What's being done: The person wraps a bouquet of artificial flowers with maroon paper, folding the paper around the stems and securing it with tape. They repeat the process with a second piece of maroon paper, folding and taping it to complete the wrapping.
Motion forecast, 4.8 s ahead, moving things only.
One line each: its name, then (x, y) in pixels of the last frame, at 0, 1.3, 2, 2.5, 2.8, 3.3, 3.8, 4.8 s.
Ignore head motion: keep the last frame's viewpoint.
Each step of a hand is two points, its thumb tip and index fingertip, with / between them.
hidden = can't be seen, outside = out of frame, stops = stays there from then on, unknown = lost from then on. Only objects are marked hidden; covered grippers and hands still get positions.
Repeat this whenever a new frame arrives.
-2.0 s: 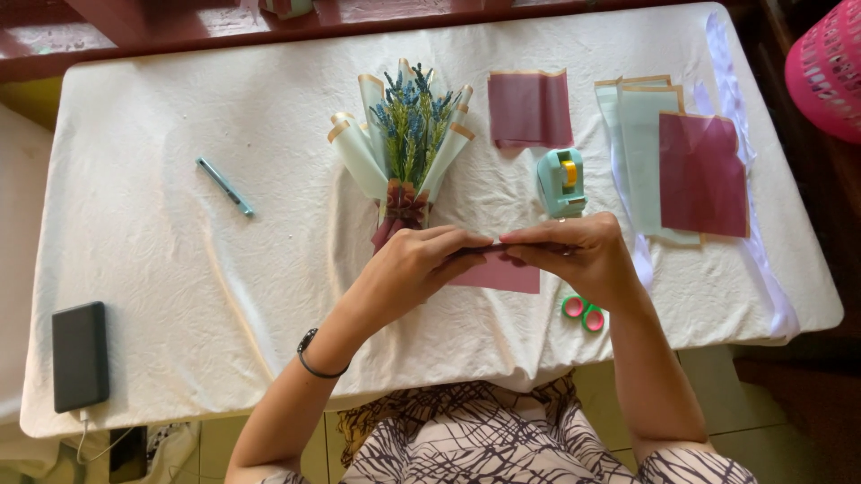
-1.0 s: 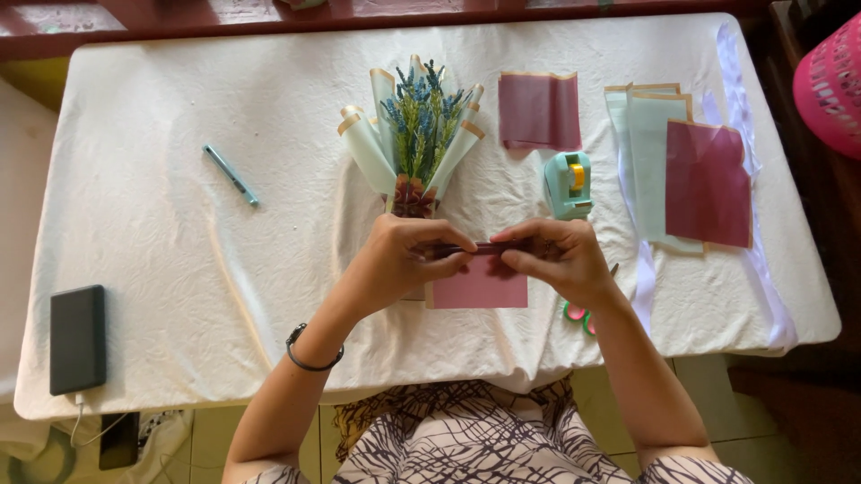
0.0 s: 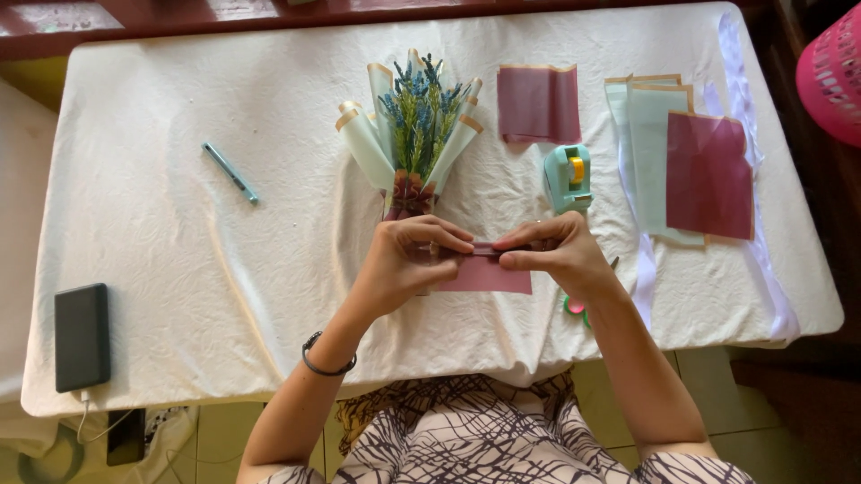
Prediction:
maroon wrapping paper sheet: (484, 268) (479, 271) (494, 269) (489, 248) (518, 250) (507, 254) (499, 273) (492, 279)
left hand: (463, 261)/(471, 249) (454, 272)/(471, 260) (456, 269)/(485, 260) (469, 244)/(491, 222) (506, 283)/(527, 227) (483, 254)/(478, 255) (467, 280)/(478, 278) (449, 298)/(475, 293)
right hand: (500, 267)/(501, 244) (502, 288)/(506, 254) (520, 276)/(527, 252) (524, 258)/(532, 248) (518, 262)/(526, 247) (517, 260)/(523, 245) (517, 267)/(511, 265) (509, 268)/(493, 270)

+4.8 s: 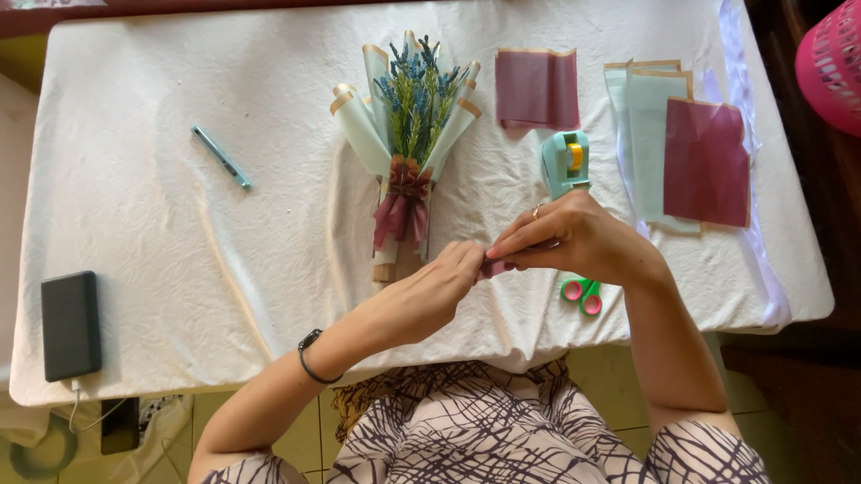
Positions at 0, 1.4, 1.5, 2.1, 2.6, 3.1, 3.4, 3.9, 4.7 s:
maroon wrapping paper sheet: (490, 266) (486, 256) (485, 255) (472, 238) (439, 241) (435, 241) (441, 251) (454, 257) (464, 254)
left hand: (446, 286)/(473, 281) (466, 271)/(467, 281) (460, 273)/(468, 279) (449, 291)/(442, 212) (454, 257)/(452, 250) (439, 249)/(441, 254) (453, 255)/(453, 259) stops
right hand: (508, 255)/(491, 258) (496, 259)/(492, 249) (494, 263)/(489, 249) (485, 252)/(491, 247) (449, 254)/(458, 243) (449, 258)/(463, 236) (452, 258)/(457, 252) (460, 270)/(466, 241) (467, 260)/(475, 238)

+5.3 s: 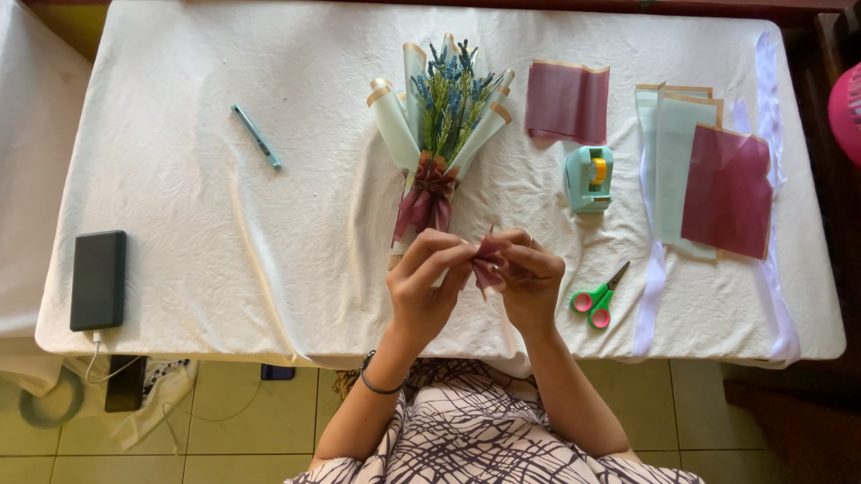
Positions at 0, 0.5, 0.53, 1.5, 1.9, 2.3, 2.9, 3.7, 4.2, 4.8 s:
maroon wrapping paper sheet: (487, 259) (487, 265) (487, 265) (469, 259) (467, 256) (465, 230) (462, 238) (457, 253) (459, 248) (465, 285)
left hand: (468, 247)/(478, 249) (483, 268)/(477, 266) (480, 266)/(475, 263) (468, 250)/(471, 241) (465, 243)/(470, 240) (489, 263)/(458, 230) (485, 254)/(460, 242) (456, 241)/(453, 249) (456, 234)/(458, 250) (465, 272)/(470, 269)
right hand: (481, 266)/(490, 244) (484, 263)/(492, 259) (485, 260)/(491, 258) (472, 261)/(476, 252) (464, 264)/(476, 247) (469, 239)/(476, 238) (465, 256)/(487, 287) (468, 256)/(471, 245) (468, 255)/(471, 247) (467, 285)/(471, 278)

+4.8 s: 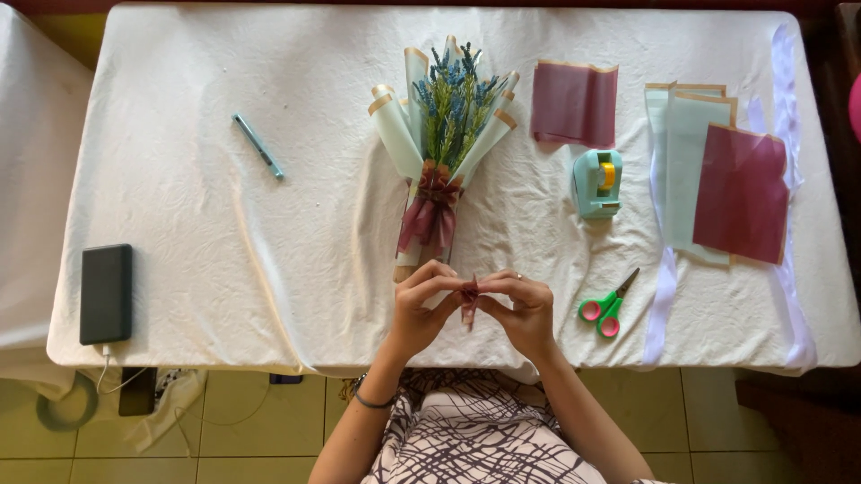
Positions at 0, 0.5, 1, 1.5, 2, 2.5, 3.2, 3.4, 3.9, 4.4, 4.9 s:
maroon wrapping paper sheet: (468, 298) (523, 259) (472, 234) (501, 243) (427, 260) (446, 253) (459, 254) (458, 253) (468, 256) stops
wrapped artificial flower bouquet: (439, 148) (439, 148) (429, 197) (429, 229) (445, 213) (450, 213) (461, 213) (461, 211) (470, 205) stops
left hand: (469, 286)/(473, 284) (387, 228)/(389, 207) (452, 299)/(411, 240) (396, 279)/(432, 279) (454, 276)/(447, 266) (438, 280)/(445, 272) (468, 270)/(466, 264) (472, 268)/(468, 256) (482, 266)/(476, 252) (472, 266)/(469, 255) (466, 265)/(464, 260)
right hand: (471, 297)/(474, 290) (521, 254)/(523, 256) (468, 228)/(473, 230) (495, 240)/(503, 247) (436, 265)/(434, 257) (452, 262)/(452, 252) (476, 259)/(480, 255) (477, 255)/(481, 251) (543, 236)/(535, 233) (516, 256)/(521, 249) (504, 263)/(493, 251)

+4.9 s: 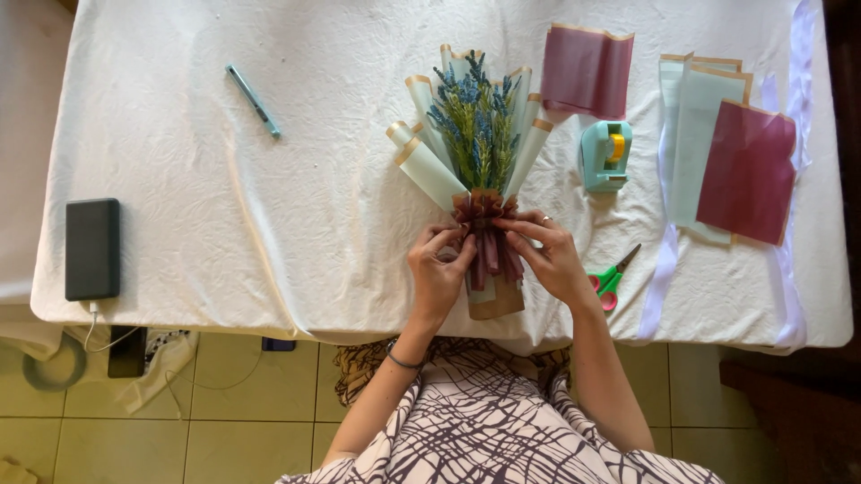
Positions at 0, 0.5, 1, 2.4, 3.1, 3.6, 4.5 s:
left hand: (469, 236)/(467, 231) (466, 232)/(470, 240) (465, 234)/(468, 224) (462, 233)/(463, 219) (461, 234)/(464, 221) (465, 235)/(465, 219) (475, 235)/(477, 213)
right hand: (508, 236)/(497, 223) (499, 245)/(479, 234) (496, 239)/(478, 227) (497, 243)/(467, 224) (499, 241)/(479, 230) (511, 245)/(491, 235) (495, 247)/(525, 211)

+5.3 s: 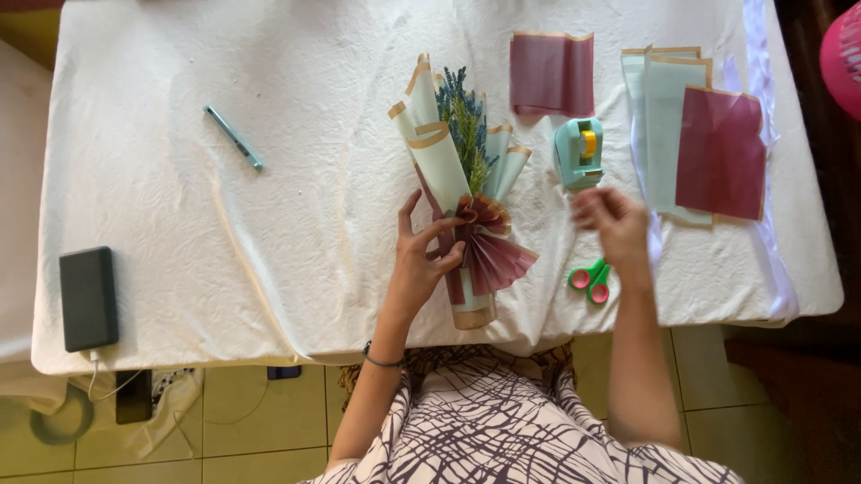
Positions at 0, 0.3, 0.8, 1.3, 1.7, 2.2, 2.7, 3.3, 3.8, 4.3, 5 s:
strip of clear tape: hidden hidden (589, 157) (594, 167) (591, 173) (593, 174) (592, 177) (549, 224) (476, 242) (469, 232) (466, 233)
right hand: (584, 195)/(580, 197) (588, 155)/(598, 162) (590, 160)/(594, 164) (594, 173)/(595, 178) (592, 182)/(594, 187) (593, 175)/(590, 187) (589, 177)/(594, 189) (546, 213)/(552, 217) (483, 241)/(485, 242) (478, 241)/(479, 235) (473, 239)/(477, 232)

